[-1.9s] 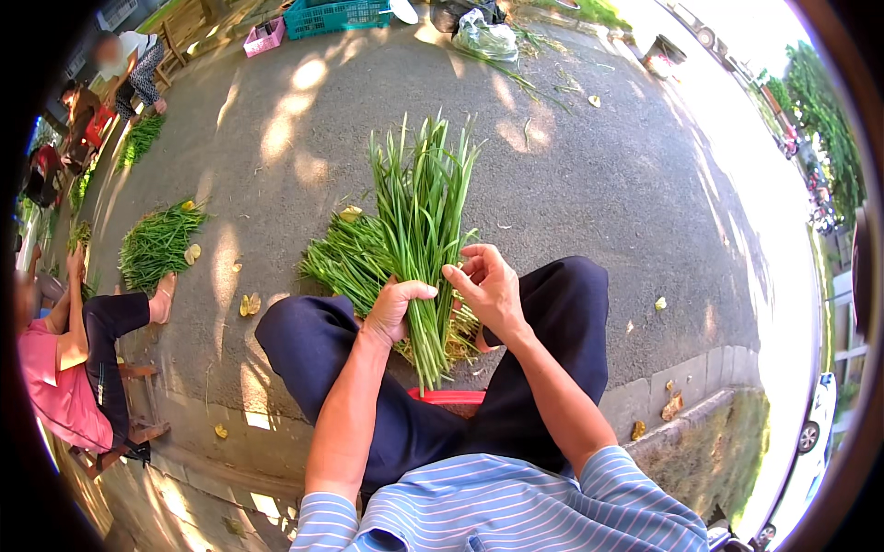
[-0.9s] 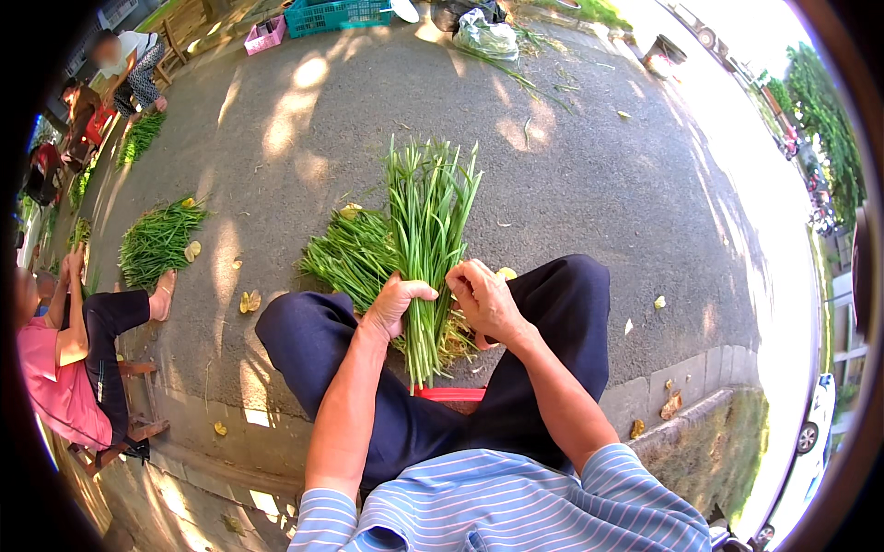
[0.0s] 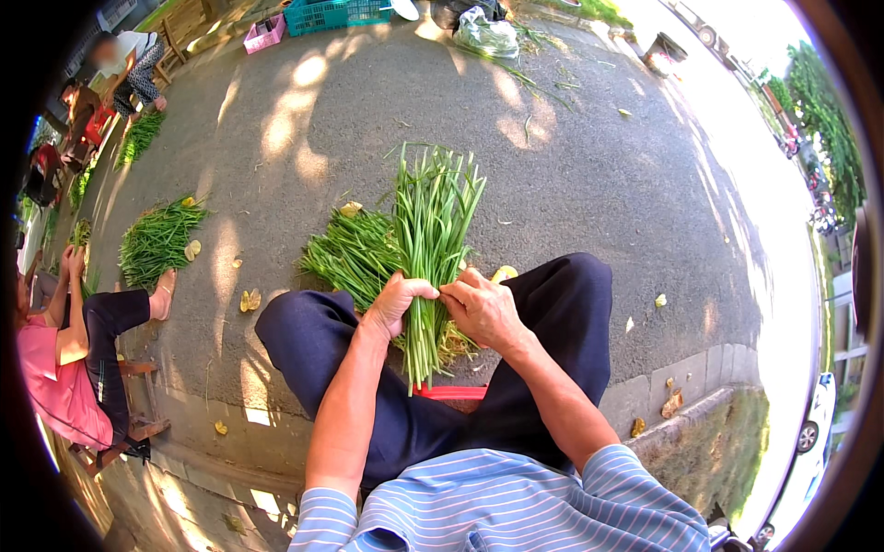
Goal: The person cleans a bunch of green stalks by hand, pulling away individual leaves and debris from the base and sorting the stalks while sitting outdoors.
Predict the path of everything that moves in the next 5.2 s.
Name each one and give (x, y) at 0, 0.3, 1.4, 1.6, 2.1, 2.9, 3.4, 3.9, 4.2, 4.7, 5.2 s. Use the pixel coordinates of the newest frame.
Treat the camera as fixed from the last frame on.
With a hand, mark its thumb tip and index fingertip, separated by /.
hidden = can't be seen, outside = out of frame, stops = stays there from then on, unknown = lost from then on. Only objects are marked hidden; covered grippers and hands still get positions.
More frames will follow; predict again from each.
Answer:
bunch of green chive stalks: (430, 262) (429, 263) (412, 250) (413, 253) (419, 248) (424, 252) (423, 250) (430, 247) (431, 248) (429, 251) (405, 245)
left hand: (431, 293)/(442, 270) (431, 293)/(442, 278) (425, 279)/(435, 257) (426, 277)/(436, 259) (428, 279)/(433, 259) (432, 283)/(446, 263) (434, 285)/(443, 266) (446, 294)/(451, 265) (442, 291)/(449, 271) (438, 289)/(447, 266) (416, 272)/(426, 249)
right hand: (447, 298)/(447, 291) (447, 295)/(450, 288) (456, 288)/(460, 285) (453, 268)/(455, 271) (443, 264)/(448, 247) (475, 244)/(469, 256) (457, 274)/(456, 268) (447, 264)/(451, 253) (451, 264)/(455, 258) (490, 233)/(487, 236) (445, 293)/(441, 288)

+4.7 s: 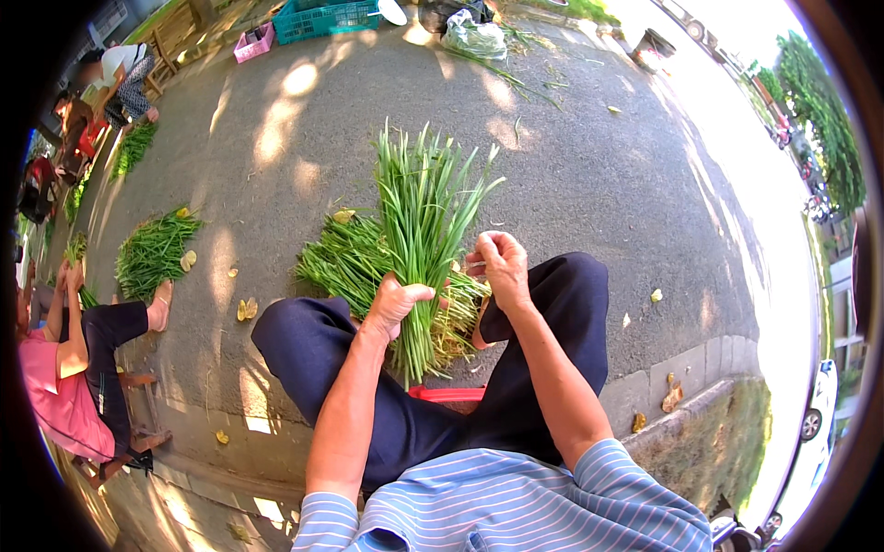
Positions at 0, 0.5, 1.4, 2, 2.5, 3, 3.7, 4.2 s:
bunch of green chive stalks: (420, 254) (396, 249) (398, 252) (403, 255) (399, 245) (403, 252) (405, 252) (401, 259)
left hand: (431, 292)/(439, 268) (408, 275)/(417, 252) (422, 268)/(425, 254) (412, 272)/(421, 256) (425, 273)/(422, 257) (424, 272)/(423, 253) (431, 272)/(414, 250) (425, 269)/(412, 255)
right hand: (481, 235)/(477, 237) (437, 295)/(434, 290) (436, 292)/(439, 283) (438, 299)/(437, 298) (417, 310)/(436, 279) (430, 298)/(419, 297) (415, 311)/(408, 299) (416, 324)/(410, 316)

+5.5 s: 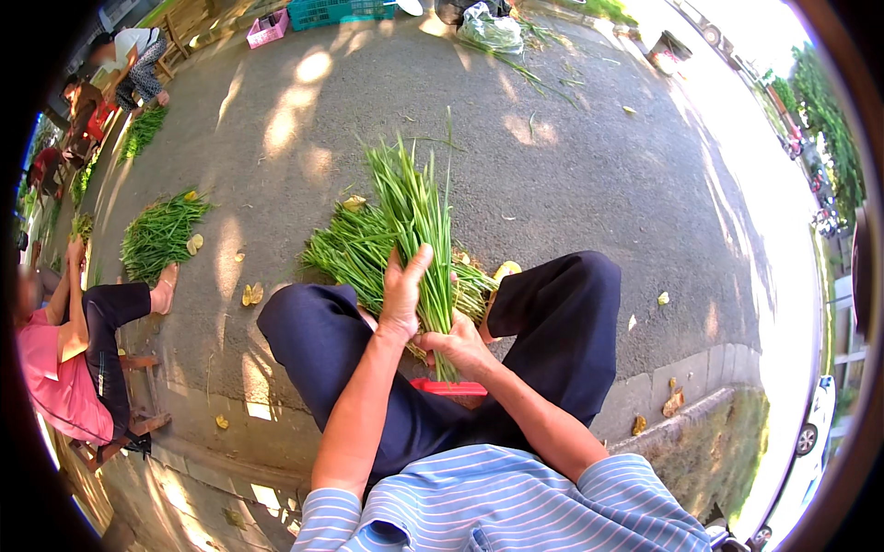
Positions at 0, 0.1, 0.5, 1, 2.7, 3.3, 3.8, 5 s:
bunch of green chive stalks: (424, 254) (427, 263) (440, 241) (415, 242) (351, 191) (373, 227) (412, 239) (413, 246)
left hand: (425, 247)/(427, 241) (402, 236)/(428, 241) (374, 237)/(396, 242) (439, 262)/(446, 245) (454, 270)/(441, 236) (412, 246)/(409, 232) (434, 261)/(443, 247) (421, 276)/(447, 242)
right hand: (419, 339)/(423, 322) (419, 341)/(424, 326) (431, 330)/(435, 314) (416, 338)/(418, 312) (462, 283)/(433, 279) (466, 291)/(438, 299) (421, 322)/(425, 307) (448, 297)/(455, 283)

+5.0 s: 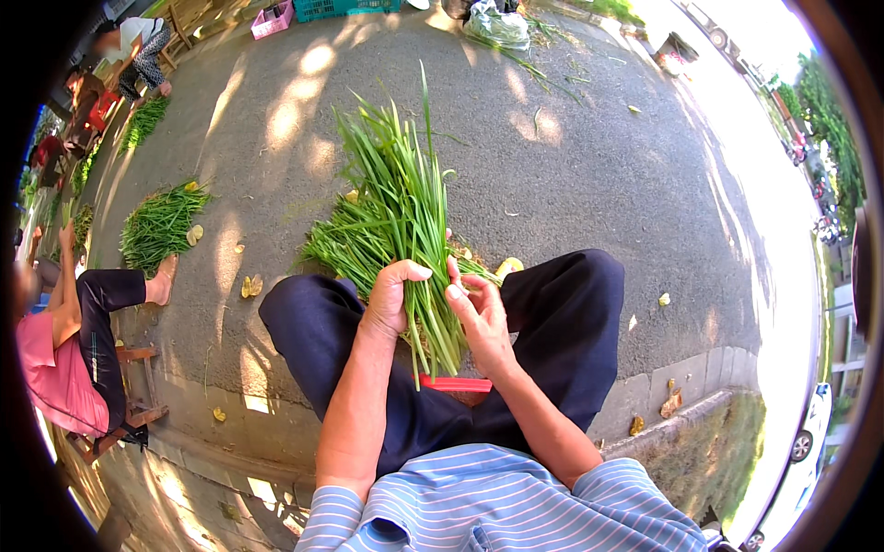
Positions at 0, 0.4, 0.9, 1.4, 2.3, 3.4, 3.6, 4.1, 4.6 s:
bunch of green chive stalks: (414, 240) (414, 237) (423, 228) (417, 230) (394, 238) (402, 240) (395, 236) (391, 235) (388, 240)
left hand: (423, 271)/(449, 237) (422, 271)/(446, 238) (427, 278)/(444, 251) (426, 276)/(445, 253) (392, 267)/(428, 230) (401, 266)/(432, 236) (398, 261)/(427, 228) (395, 263)/(424, 225) (398, 270)/(422, 227)
right hand: (449, 292)/(456, 278) (436, 294)/(441, 285) (437, 295)/(444, 297) (441, 293)/(444, 298) (454, 293)/(455, 284) (461, 263)/(460, 266) (474, 273)/(477, 269) (456, 288)/(457, 284) (432, 320)/(425, 306)

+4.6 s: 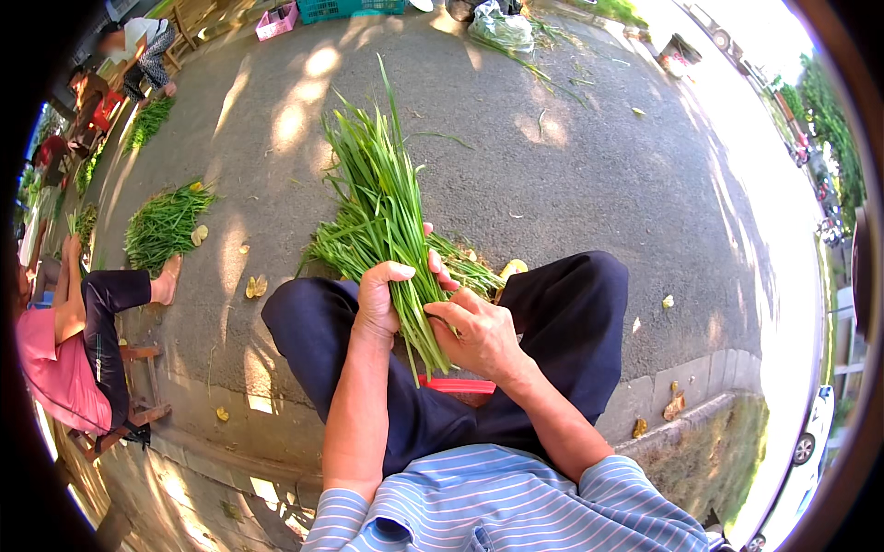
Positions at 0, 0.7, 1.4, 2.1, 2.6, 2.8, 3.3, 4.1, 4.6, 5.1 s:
bunch of green chive stalks: (395, 240) (398, 239) (408, 228) (437, 235) (440, 249) (429, 257) (436, 264) (422, 258) (434, 260) (440, 262)
left hand: (405, 270)/(429, 228) (408, 269)/(429, 228) (446, 274)/(445, 243) (464, 302)/(462, 292) (455, 305)/(455, 296) (450, 300)/(452, 286) (454, 298)/(451, 299) (443, 292)/(443, 282) (452, 302)/(446, 297) (454, 308)/(450, 302)
right hand: (438, 320)/(431, 306) (477, 282)/(479, 281) (465, 274)/(464, 277) (461, 219)/(458, 205) (475, 235)/(476, 236) (477, 238)/(476, 242) (499, 225)/(502, 221) (478, 242)/(474, 243) (481, 227)/(482, 233) (477, 218)/(479, 227)

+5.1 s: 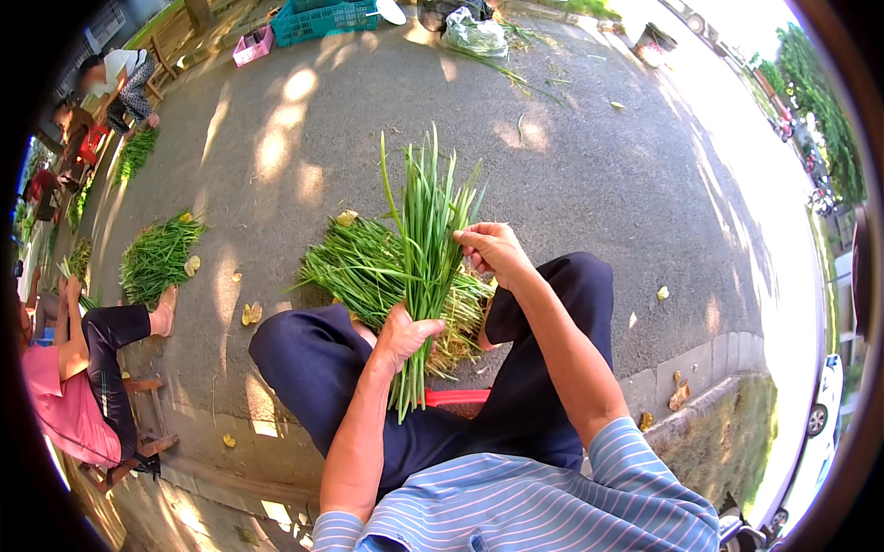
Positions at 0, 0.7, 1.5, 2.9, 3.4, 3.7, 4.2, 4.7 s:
bunch of green chive stalks: (425, 279) (427, 280) (436, 279) (481, 272) (455, 265) (440, 267) (449, 272) (466, 273)
left hand: (442, 322)/(439, 317) (440, 322)/(436, 310) (444, 320)/(426, 297) (483, 356)/(490, 334) (466, 339)/(472, 317) (457, 336)/(459, 326) (470, 342)/(464, 326) (477, 343)/(473, 330)
right hand: (457, 232)/(461, 240) (429, 250)/(440, 254) (415, 290)/(413, 288) (478, 227)/(466, 225) (512, 230)/(505, 248) (455, 315)/(457, 296) (469, 302)/(468, 297) (567, 145)/(564, 131)

